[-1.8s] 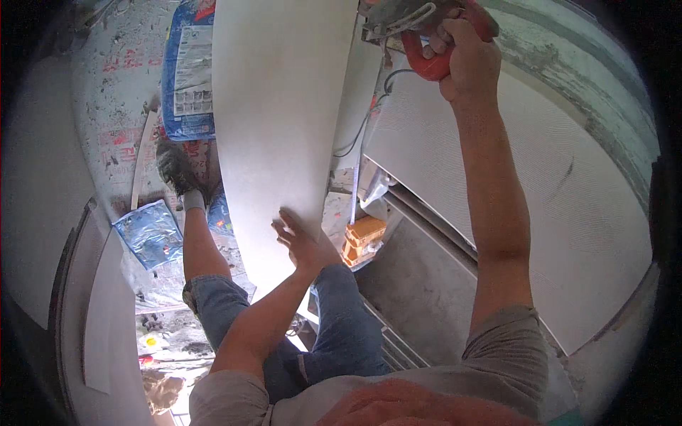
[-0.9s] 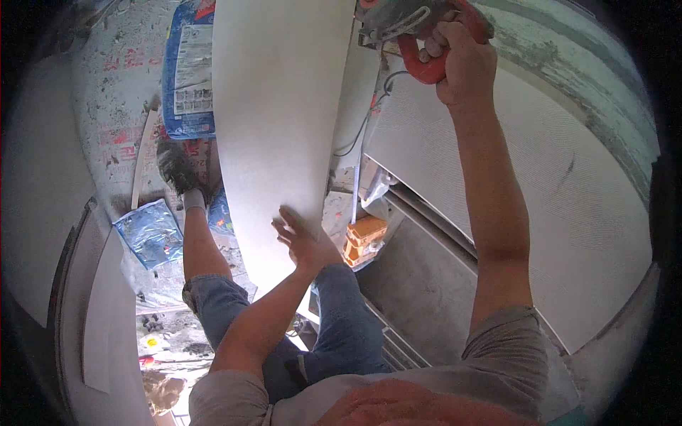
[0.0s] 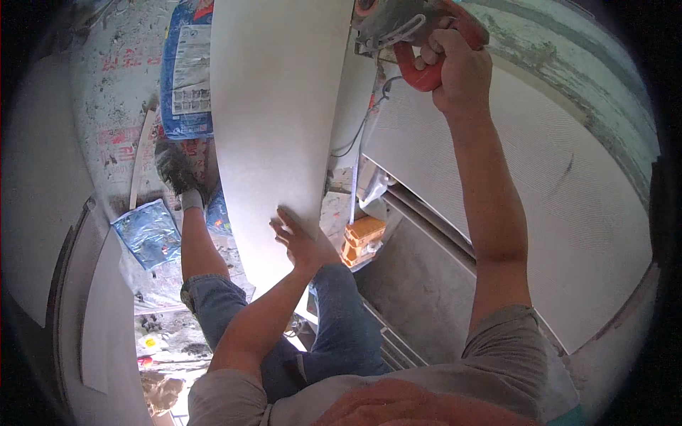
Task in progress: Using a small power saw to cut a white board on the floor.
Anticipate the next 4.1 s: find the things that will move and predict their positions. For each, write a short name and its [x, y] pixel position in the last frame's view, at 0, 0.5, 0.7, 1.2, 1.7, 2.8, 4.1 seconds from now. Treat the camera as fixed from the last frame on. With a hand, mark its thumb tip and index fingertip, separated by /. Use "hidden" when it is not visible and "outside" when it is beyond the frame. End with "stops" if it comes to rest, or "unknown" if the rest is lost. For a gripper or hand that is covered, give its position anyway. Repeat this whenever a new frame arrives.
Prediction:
red and gray handheld power saw: [415, 28] [411, 29] [410, 31] [407, 34] [407, 37] [404, 46] [398, 54]
right hand: [435, 32]/[433, 28] [433, 37]/[436, 28] [434, 41]/[437, 30] [432, 46]/[434, 35] [426, 45]/[428, 33] [427, 57]/[430, 51] [420, 72]/[420, 37]

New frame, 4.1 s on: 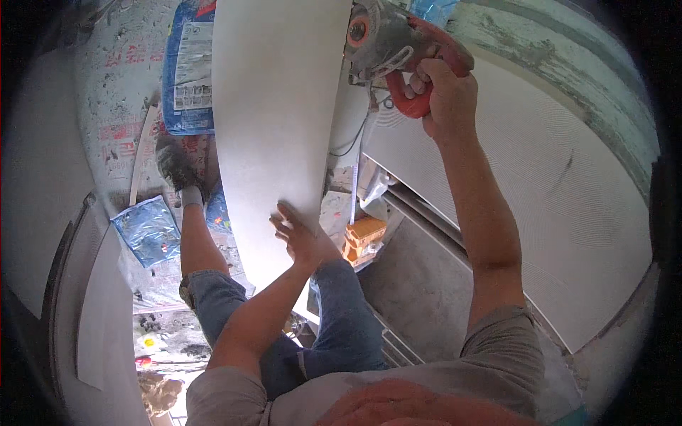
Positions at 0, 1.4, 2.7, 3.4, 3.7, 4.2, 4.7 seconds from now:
red and gray handheld power saw: [403, 50] [407, 64] [400, 74] [397, 81] [400, 86] [400, 88] [398, 92]
right hand: [424, 68]/[424, 35] [425, 83]/[422, 55] [419, 93]/[416, 71] [417, 98]/[418, 86] [418, 103]/[419, 93] [417, 108]/[415, 75] [414, 111]/[417, 96]

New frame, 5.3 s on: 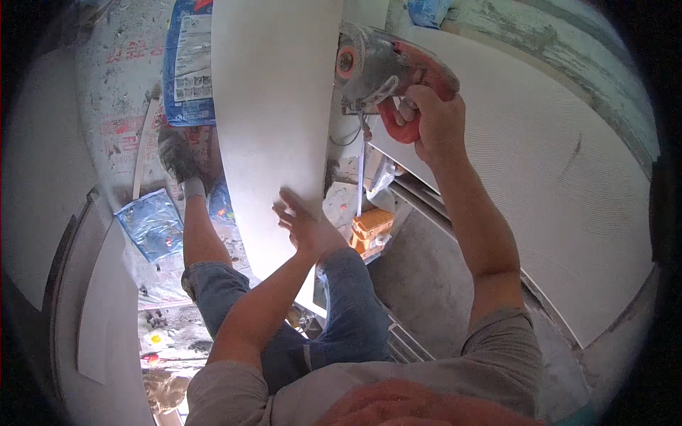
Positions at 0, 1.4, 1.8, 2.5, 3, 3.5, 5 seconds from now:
red and gray handheld power saw: [390, 73] [389, 85] [390, 90] [385, 95] [383, 98] [383, 102] [381, 112]
right hand: [410, 92]/[412, 77] [406, 105]/[410, 98] [406, 111]/[412, 103] [404, 118]/[408, 108] [403, 121]/[408, 115] [402, 125]/[407, 117] [398, 137]/[400, 129]

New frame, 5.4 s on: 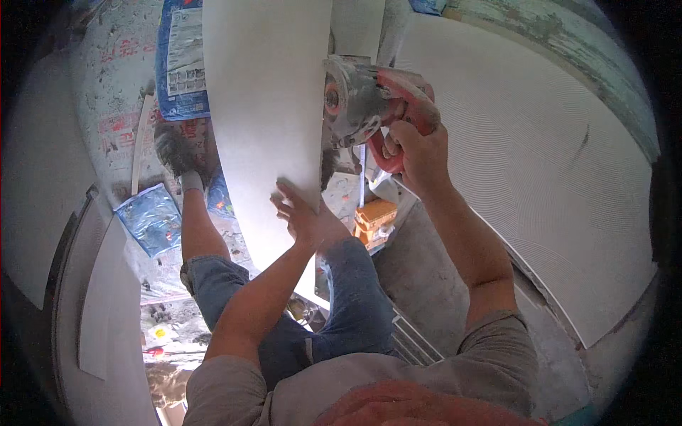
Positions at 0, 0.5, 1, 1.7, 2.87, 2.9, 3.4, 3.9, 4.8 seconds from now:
red and gray handheld power saw: [374, 102] [370, 107] [371, 112] [371, 118] [368, 129] [366, 129] [369, 133] [369, 140] [368, 147]
right hand: [392, 129]/[393, 121] [390, 132]/[393, 125] [391, 137]/[393, 130] [389, 146]/[385, 123] [386, 158]/[382, 139] [386, 158]/[382, 139] [383, 163]/[380, 141] [383, 170]/[381, 148] [381, 181]/[380, 145]

